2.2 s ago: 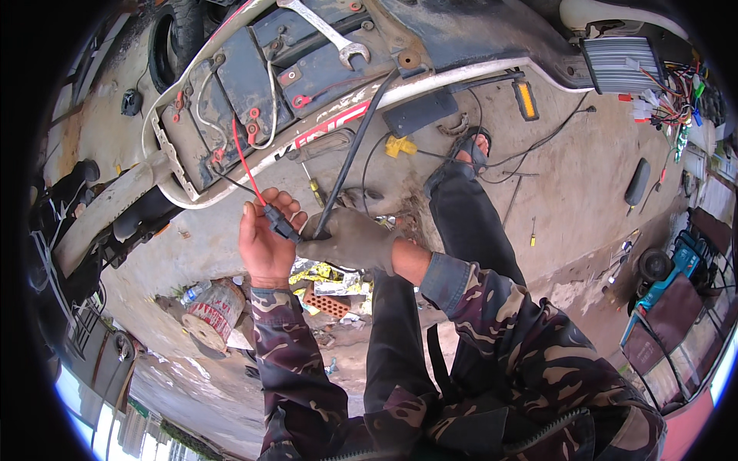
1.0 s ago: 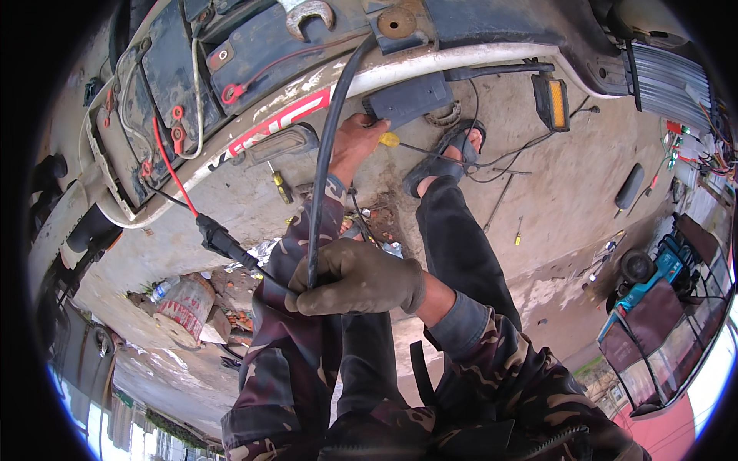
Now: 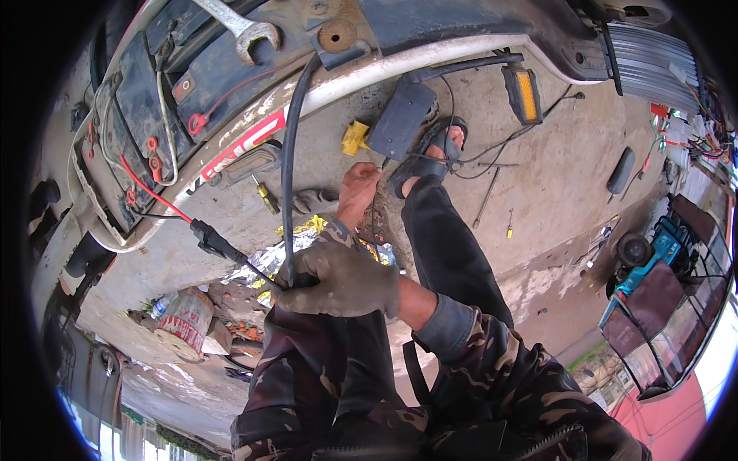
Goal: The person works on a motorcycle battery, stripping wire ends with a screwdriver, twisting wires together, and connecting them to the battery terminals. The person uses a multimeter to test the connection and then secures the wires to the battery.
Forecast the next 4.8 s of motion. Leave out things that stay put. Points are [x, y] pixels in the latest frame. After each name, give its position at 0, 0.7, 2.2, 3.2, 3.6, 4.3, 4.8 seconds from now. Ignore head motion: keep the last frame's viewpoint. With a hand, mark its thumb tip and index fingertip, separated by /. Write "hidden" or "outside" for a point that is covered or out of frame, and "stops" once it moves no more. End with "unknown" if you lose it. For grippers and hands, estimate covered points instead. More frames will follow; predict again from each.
black connector with red and black wires: [210, 237] [216, 228] [192, 212] stops
black power cord with plug: [578, 96] [578, 96] [578, 96] [567, 99] [545, 99] [449, 70] [469, 118]
thick black cable: [287, 164] [266, 152] stops
left hand: [379, 170]/[374, 166] [355, 263]/[356, 264] [432, 159]/[427, 145] [432, 127]/[432, 142] [476, 124]/[480, 122] [364, 267]/[371, 265] [332, 178]/[336, 173]
right hand: [283, 303]/[293, 295] [307, 243]/[311, 221] [484, 153]/[462, 138] [500, 159]/[481, 151] [406, 200]/[391, 187] [490, 169]/[476, 156] [526, 163]/[494, 174]

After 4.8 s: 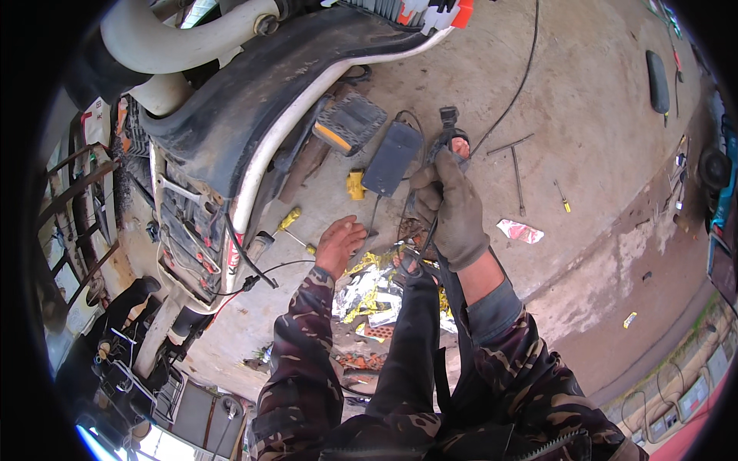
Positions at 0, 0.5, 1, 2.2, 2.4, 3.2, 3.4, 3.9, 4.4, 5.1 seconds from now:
black battery charger brick: [392, 158] [411, 139] [419, 140] stops
black power cord with plug: [449, 118] [409, 127] [382, 147] [363, 210] [362, 209] [371, 210] [374, 211] [375, 209] stops
yellow extension socket: [356, 184] [356, 184] [357, 182] [329, 198] [330, 195] [330, 197] [323, 199] [340, 194] [343, 191] [353, 190]
left hand: [347, 226]/[354, 219] [389, 176]/[387, 174] [371, 177]/[377, 185] [373, 188]/[370, 181] [376, 190]/[370, 181] [374, 206]/[364, 173] [338, 209]/[363, 174] [345, 190]/[366, 176] [343, 186]/[365, 175] [361, 184]/[376, 177]
right hand: [447, 156]/[419, 184] [425, 170]/[386, 174] [402, 190]/[383, 195] [393, 240]/[390, 239] [396, 238]/[387, 238] [388, 210]/[393, 223] [387, 211]/[393, 222] [388, 211]/[400, 215] [386, 213]/[392, 223] [389, 209]/[394, 210]

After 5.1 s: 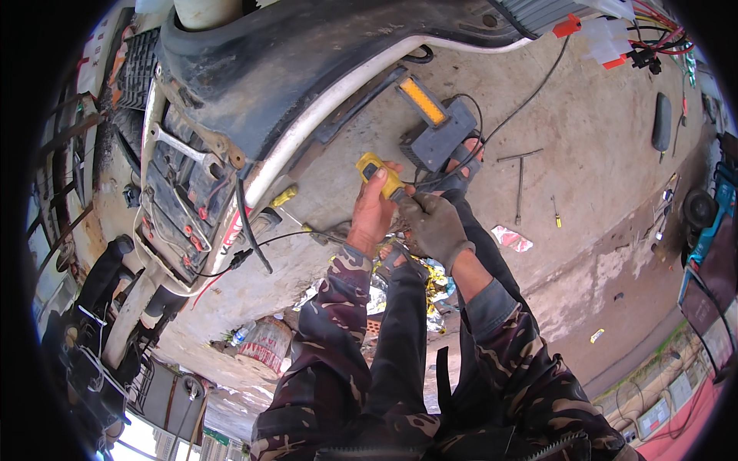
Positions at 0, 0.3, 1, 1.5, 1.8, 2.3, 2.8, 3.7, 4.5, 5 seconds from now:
black connector with red and black wires: [239, 258] [239, 258] [239, 258] [239, 258] [239, 258] [227, 269] [254, 292] [239, 269] [229, 257] [227, 255]
black power cord with plug: [402, 198] [404, 199] [363, 154] [346, 160] stops
yellow extension socket: [379, 175] [381, 175] [357, 156] [349, 159] stops
left hand: [381, 170]/[393, 165] [379, 169]/[394, 165] [333, 154]/[364, 153] [355, 220]/[362, 211] [248, 294]/[248, 287] [213, 297]/[210, 291] [216, 304]/[218, 295] [205, 266]/[195, 255] [217, 273]/[199, 255] [223, 269]/[213, 251]
right hand: [408, 201]/[409, 203] [405, 202]/[407, 199] [442, 182]/[436, 161] [398, 187]/[382, 166] [361, 213]/[340, 201] [306, 271]/[295, 276] [259, 302]/[249, 284] [241, 284]/[248, 281] [240, 288]/[244, 284] [237, 292]/[240, 288]

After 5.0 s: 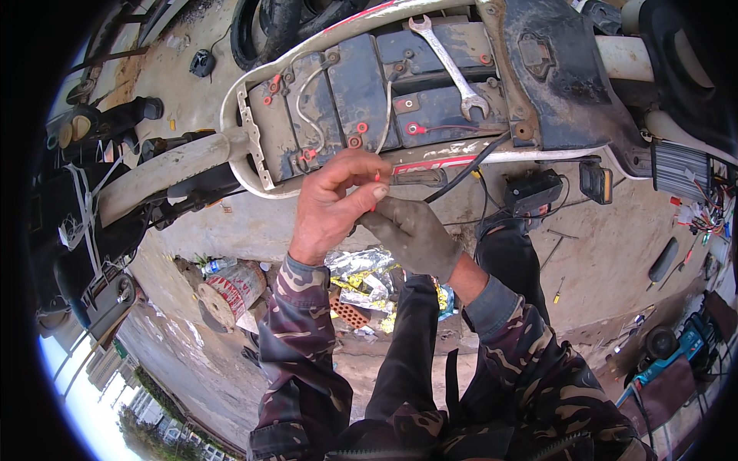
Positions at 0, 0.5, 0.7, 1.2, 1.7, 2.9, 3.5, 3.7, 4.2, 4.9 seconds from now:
black connector with red and black wires: [378, 180] [393, 175] [393, 172] [363, 208] [360, 201] stops
left hand: [383, 191]/[386, 168] [389, 179]/[396, 174] [389, 176]/[396, 173] [376, 143]/[374, 143] [383, 127]/[375, 133] [381, 123]/[372, 130] [384, 125]/[374, 128] stops
right hand: [367, 222]/[362, 219] [379, 203]/[366, 197] [380, 201]/[365, 196] [391, 202]/[372, 193] [395, 201]/[378, 192] [394, 216]/[379, 212] [401, 223]/[386, 217] [403, 223]/[389, 220] [403, 220]/[388, 217] [404, 217]/[387, 214]

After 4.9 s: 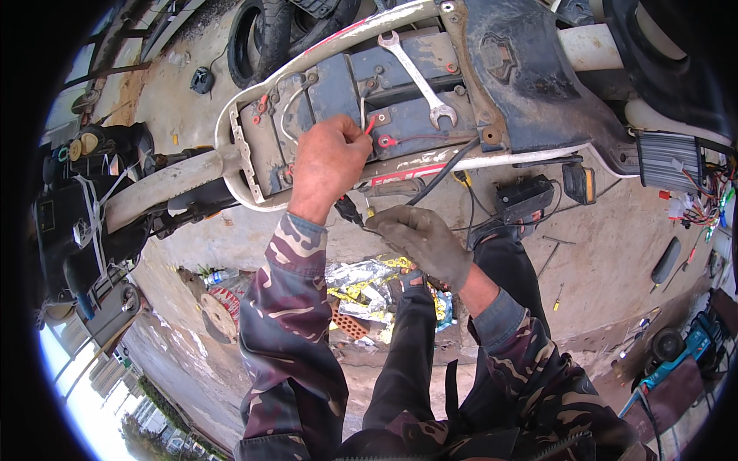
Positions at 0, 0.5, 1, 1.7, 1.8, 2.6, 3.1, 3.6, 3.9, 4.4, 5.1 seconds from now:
black connector with red and black wires: [347, 209] [346, 208] [345, 208] [343, 206] [343, 206] [343, 203] [342, 202] [347, 204] [362, 213] [361, 229] [347, 225]
left hand: [365, 140]/[357, 144] [364, 142]/[358, 144] [365, 140]/[355, 142] [364, 141]/[355, 143] [365, 140]/[355, 142] [360, 137]/[351, 139] [358, 134]/[347, 135] [363, 133]/[353, 136] [362, 177]/[361, 174] [357, 232]/[355, 221] [333, 206]/[332, 194]
right hand: [384, 226]/[369, 224] [381, 227]/[368, 224] [382, 226]/[369, 224] [383, 228]/[370, 226] [383, 228]/[370, 226] [452, 231]/[448, 227] [508, 209]/[511, 227] [510, 216]/[508, 223] [482, 249]/[469, 232] [380, 213]/[364, 204] [357, 214]/[340, 199]

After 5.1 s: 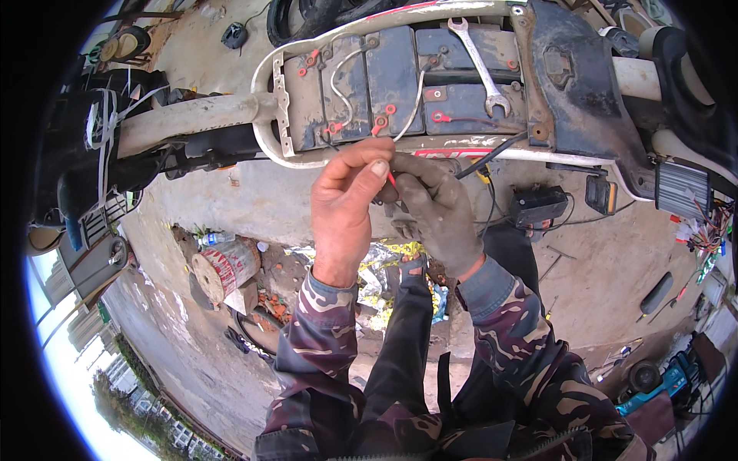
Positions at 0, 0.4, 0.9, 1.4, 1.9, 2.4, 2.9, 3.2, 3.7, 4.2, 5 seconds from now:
black connector with red and black wires: [390, 189] [381, 194] [378, 192] [373, 191] [373, 190] [372, 187] [372, 190] [372, 194] [371, 195] [370, 192] [373, 187]
left hand: [381, 166]/[382, 154] [370, 169]/[367, 158] [299, 146]/[303, 160] [354, 177]/[358, 172] [362, 183]/[363, 181] [355, 181]/[357, 182] [359, 187]/[362, 185] [361, 188]/[362, 185] [361, 192]/[363, 183] [361, 193]/[363, 185] [362, 187]/[366, 180]
right hand: [401, 181]/[384, 163] [398, 187]/[382, 172] [394, 185]/[377, 177] [386, 185]/[371, 180] [382, 184]/[376, 187] [377, 190]/[373, 192] [379, 197]/[376, 199] [378, 195]/[374, 203] [377, 196]/[374, 198] [376, 200]/[372, 195] [377, 194]/[376, 191]

